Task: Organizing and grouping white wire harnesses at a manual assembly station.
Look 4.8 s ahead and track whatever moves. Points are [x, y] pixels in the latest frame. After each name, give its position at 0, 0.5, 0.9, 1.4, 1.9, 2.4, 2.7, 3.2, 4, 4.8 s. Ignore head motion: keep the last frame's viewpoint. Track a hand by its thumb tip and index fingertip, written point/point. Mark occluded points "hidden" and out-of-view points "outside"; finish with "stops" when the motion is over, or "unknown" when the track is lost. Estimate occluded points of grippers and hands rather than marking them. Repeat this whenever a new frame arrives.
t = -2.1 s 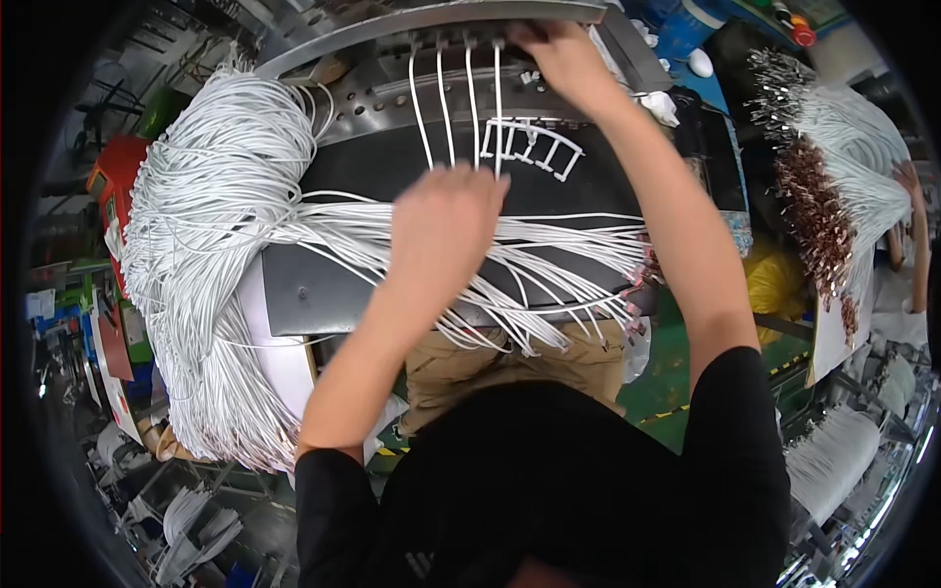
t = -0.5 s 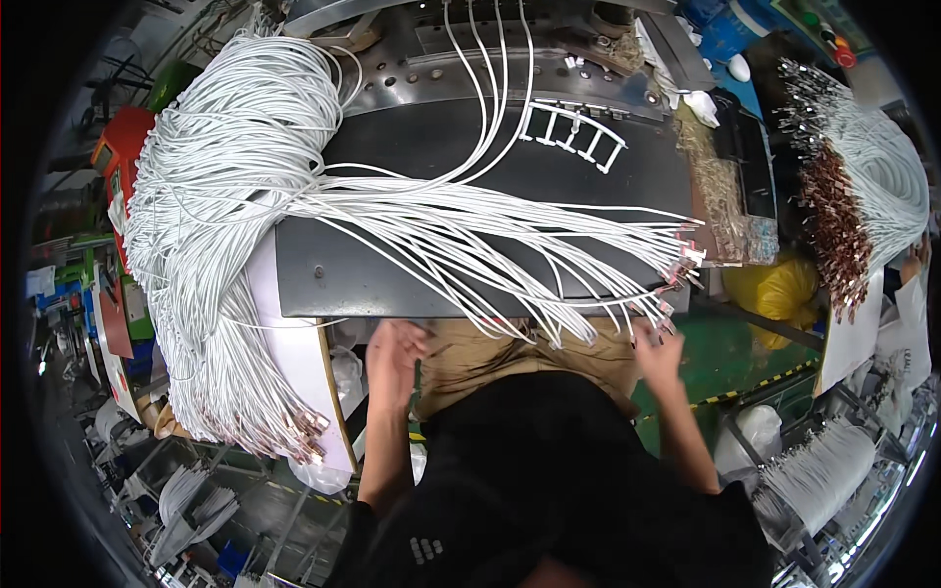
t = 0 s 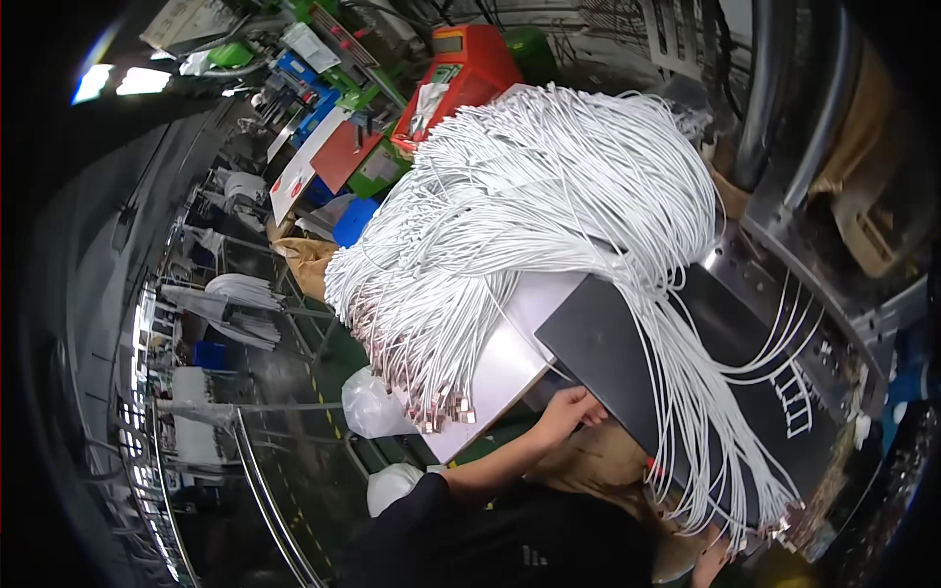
metal connector jig bar: [810, 371] [810, 371] [810, 371] [810, 371] [810, 371] [810, 371] [810, 371] [810, 371] [810, 371] [787, 373]
white ladder-shaped plastic runner: [791, 397] [791, 397] [791, 397] [724, 564] hidden hidden hidden hidden hidden hidden
bunch of four white cables: hidden hidden hidden hidden hidden [757, 361] [770, 404] [750, 442] [742, 406] [740, 434]
left hand: [595, 392]/[600, 405] [611, 404]/[616, 419] [715, 472]/[755, 436] [697, 355]/[704, 343] [727, 426]/[725, 415] [696, 301]/[691, 297] [747, 327]/[726, 323] [713, 416]/[705, 428] [784, 355]/[782, 364] [777, 420]/[770, 420]
right hand: [699, 534]/[707, 523] [712, 535]/[715, 525] [803, 463]/[798, 453] [736, 557]/[722, 556] [747, 480]/[782, 456] [757, 404]/[765, 393] [759, 405]/[765, 400] [729, 425]/[743, 414] [769, 420]/[781, 403] [792, 405]/[792, 388]

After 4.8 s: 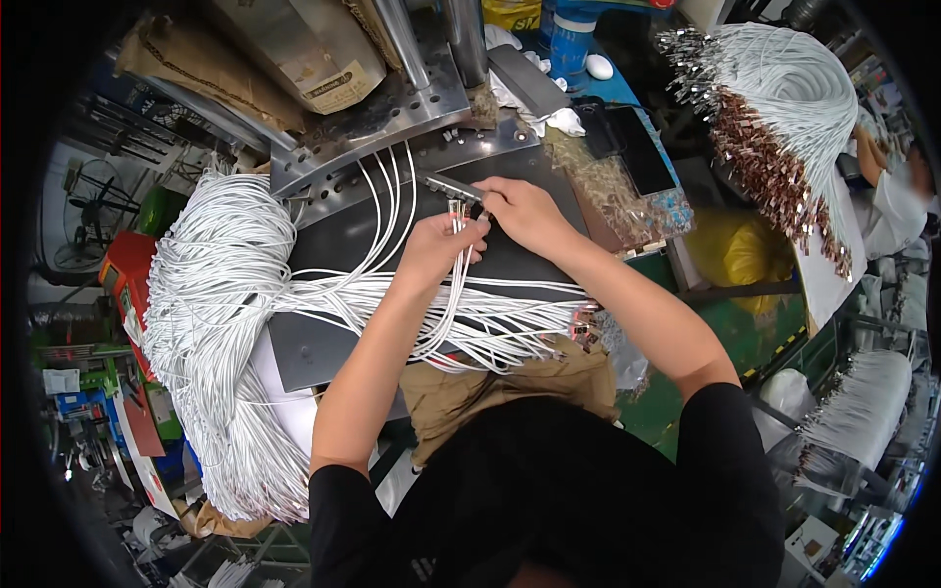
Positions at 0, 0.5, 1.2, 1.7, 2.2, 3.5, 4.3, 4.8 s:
metal connector jig bar: hidden hidden hidden hidden hidden [408, 179] [437, 176] [437, 176]
metal connector jig bar: [459, 188] [455, 196] [480, 179] [477, 187] [477, 196] [479, 216] hidden hidden
bunch of four white cables: [457, 272] [459, 273] [463, 260] [464, 262] [468, 270] [479, 269] [382, 144] [395, 197]
left hand: [484, 223]/[484, 228] [471, 227]/[474, 232] [442, 212]/[449, 224] [449, 211]/[460, 228] [453, 212]/[462, 230] [369, 294]/[365, 286] [415, 182]/[404, 188] [365, 142]/[360, 118]
right hand: [487, 198]/[481, 189] [482, 217]/[481, 200] [494, 212]/[499, 198] [497, 219]/[500, 201] [496, 221]/[499, 205] [478, 159]/[474, 140] [413, 56]/[412, 56] [381, 135]/[384, 109]

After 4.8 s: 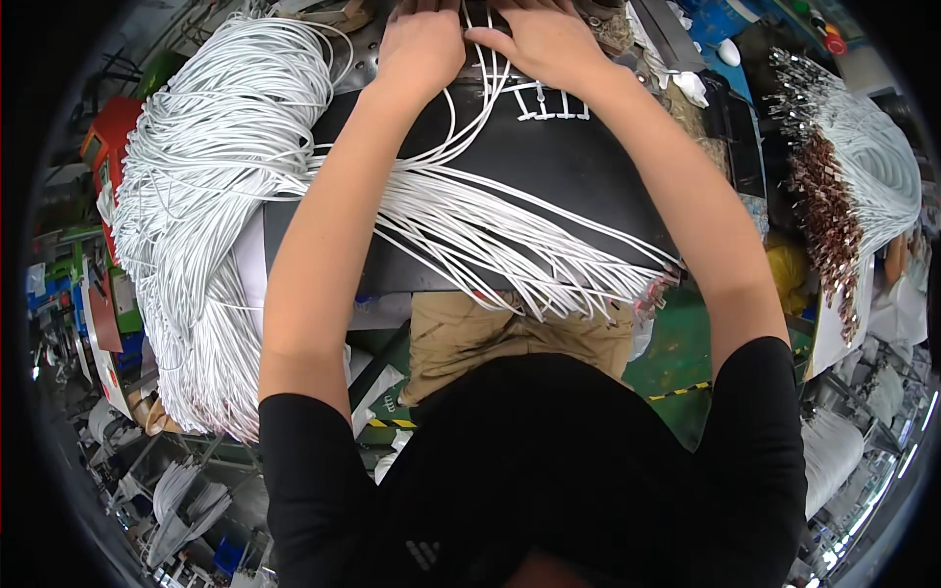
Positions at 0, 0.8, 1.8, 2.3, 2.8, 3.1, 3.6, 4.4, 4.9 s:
white ladder-shaped plastic runner: [548, 101] [548, 101] [548, 101] [548, 101] [625, 183] hidden hidden hidden hidden
bunch of four white cables: [478, 88] [499, 73] stops
bunch of four white cables: hidden hidden hidden hidden hidden [484, 114] [525, 126] [551, 127] [571, 205]
left hand: [457, 18]/outside [415, 309]/[432, 331] [382, 277]/[402, 283] [521, 289]/[520, 237] [451, 179]/[453, 142] [377, 132]/[367, 125] [480, 155]/[472, 148] [479, 125]/[468, 126] [565, 244]/[571, 262]
right hand: [487, 14]/outside [739, 238]/[726, 239] [639, 281]/[643, 259] [714, 256]/[692, 279] [659, 211]/[636, 215] [658, 314]/[657, 316] [556, 184]/[565, 108] [631, 156]/[623, 135] [612, 170]/[606, 141]

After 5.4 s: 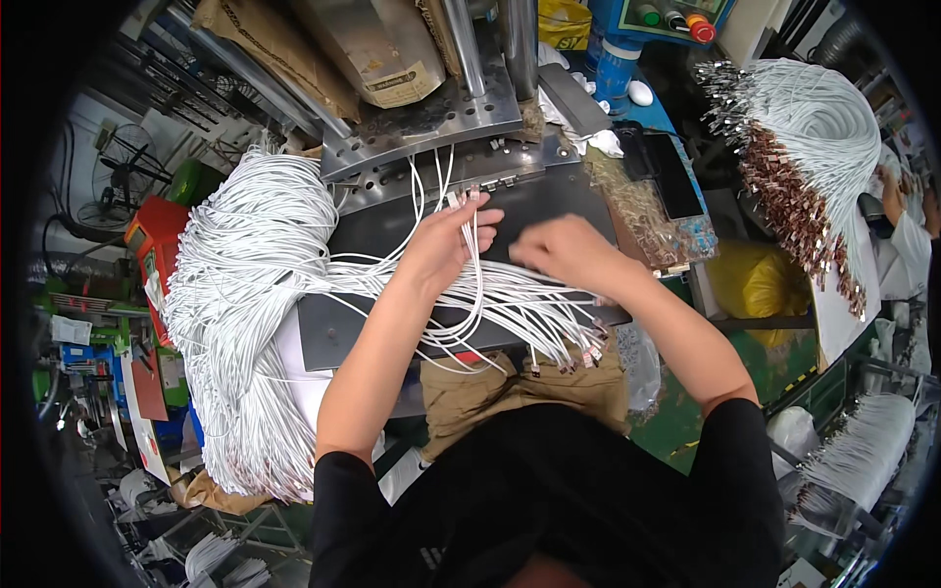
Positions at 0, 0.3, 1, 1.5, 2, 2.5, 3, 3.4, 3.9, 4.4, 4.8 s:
metal connector jig bar: [503, 181] [488, 188] [494, 185] [497, 200] [515, 186] [510, 197] [516, 202] [502, 212] [502, 212] [502, 212] [479, 191]
metal connector jig bar: hidden hidden hidden hidden hidden hidden hidden hidden hidden [480, 158] [497, 172]
bunch of four white cables: [429, 179] [429, 179] [429, 179] [429, 179] [429, 179] [429, 179] [429, 179] [429, 179] [402, 169] hidden hidden
bunch of four white cables: [473, 250] [485, 255] [499, 265] [498, 268] [503, 258] [506, 260] [511, 264] [511, 265] [511, 265] [511, 265] [482, 232]
left hand: [477, 205]/[494, 204] [485, 206]/[498, 206] [520, 221]/[524, 229] [515, 226]/[518, 235] [503, 218]/[509, 228] [507, 218]/[513, 230] [495, 219]/[501, 235] [420, 172]/[403, 167] [399, 190]/[411, 190] [348, 269]/[350, 269] [506, 269]/[499, 268]
right hand: [525, 240]/[520, 223] [526, 204]/[509, 176] [531, 196]/[524, 190] [528, 213]/[524, 197] [529, 211]/[528, 202] [527, 220]/[528, 207] [536, 225]/[537, 210] [501, 148]/[502, 136] [449, 72]/[450, 69] [504, 159]/[509, 139] [525, 183]/[521, 168]

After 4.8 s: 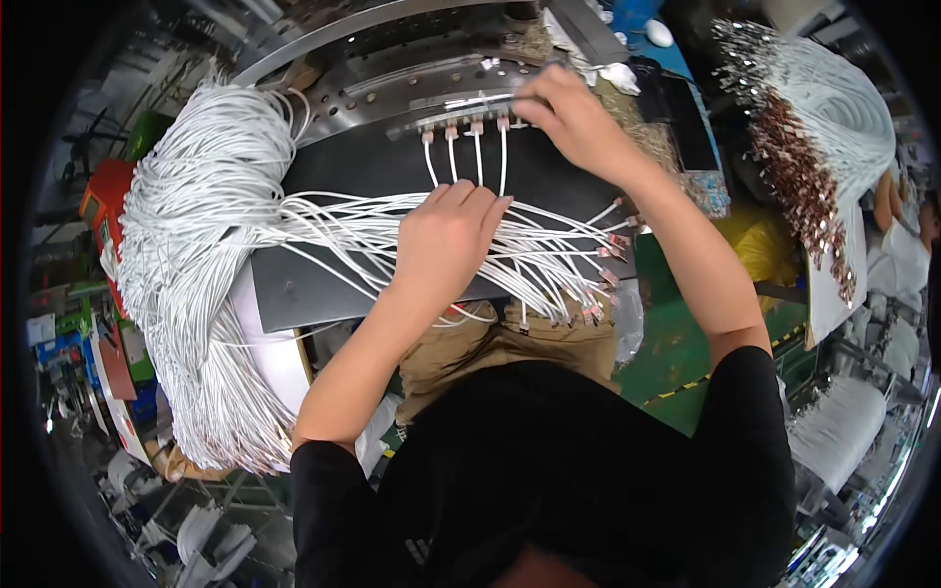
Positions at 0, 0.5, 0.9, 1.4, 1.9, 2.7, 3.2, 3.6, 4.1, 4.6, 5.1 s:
white ladder-shaped plastic runner: [478, 107] [478, 107] [478, 107] [478, 107] [478, 107] [478, 107] [478, 107] [509, 154] hidden hidden hidden
bunch of four white cables: [466, 165] [442, 105] [426, 116] [423, 106] [408, 107] stops
bunch of four white cables: hidden hidden hidden hidden hidden hidden hidden hidden [436, 140] [487, 173] [503, 225]
left hand: [494, 209]/[487, 208] [456, 60]/[436, 69] [396, 54]/[392, 21] [399, 54]/[388, 27] [357, 326]/[378, 336] [366, 305]/[389, 308] [415, 328]/[435, 347] [422, 222]/[419, 184] [367, 182]/[354, 189] [436, 180]/[422, 189] [504, 242]/[515, 254]
right hand: [520, 111]/[515, 94] outside [412, 59]/[418, 19] [438, 52]/[450, 31] [603, 302]/[612, 285] [623, 292]/[617, 275] [699, 241]/[674, 249] [559, 167]/[541, 152] [647, 295]/[649, 286] [551, 173]/[539, 141] [571, 148]/[560, 129]

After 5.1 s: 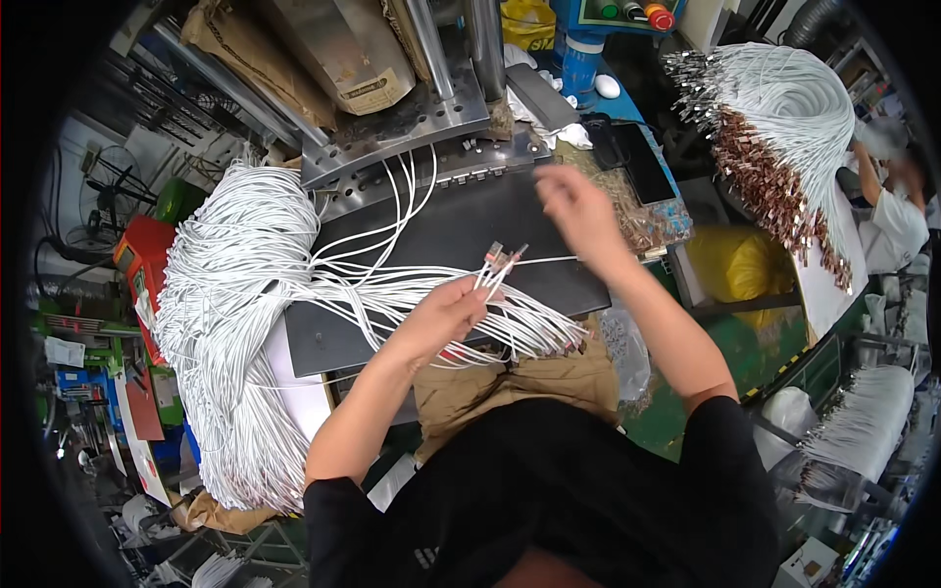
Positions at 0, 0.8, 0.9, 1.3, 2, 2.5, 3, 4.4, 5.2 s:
metal connector jig bar: [472, 175] [477, 175] [478, 176] [480, 179] [481, 193] [487, 191] [484, 197] [492, 221] [492, 221]
bunch of four white cables: [410, 191] [410, 191] [410, 191] [410, 191] [410, 191] [410, 191] [410, 191] [408, 167] [229, 300]
bunch of four white cables: [490, 276] [457, 249] [463, 249] [470, 255] [478, 261] [476, 260] [479, 264] [501, 272] [501, 272]
left hand: [490, 290]/[503, 300] [477, 213]/[485, 221] [484, 215]/[490, 222] [492, 220]/[497, 227] [494, 229]/[491, 236] [474, 216]/[477, 227] [475, 214]/[481, 225] [415, 177]/[434, 187] [217, 295]/[233, 335]
right hand: [536, 206]/[528, 192] [507, 192]/[492, 184] [508, 188]/[491, 187] [509, 188]/[490, 189] [504, 212]/[493, 197] [501, 216]/[500, 198] [499, 221]/[500, 205] [462, 113]/[454, 103] [416, 122]/[423, 112]

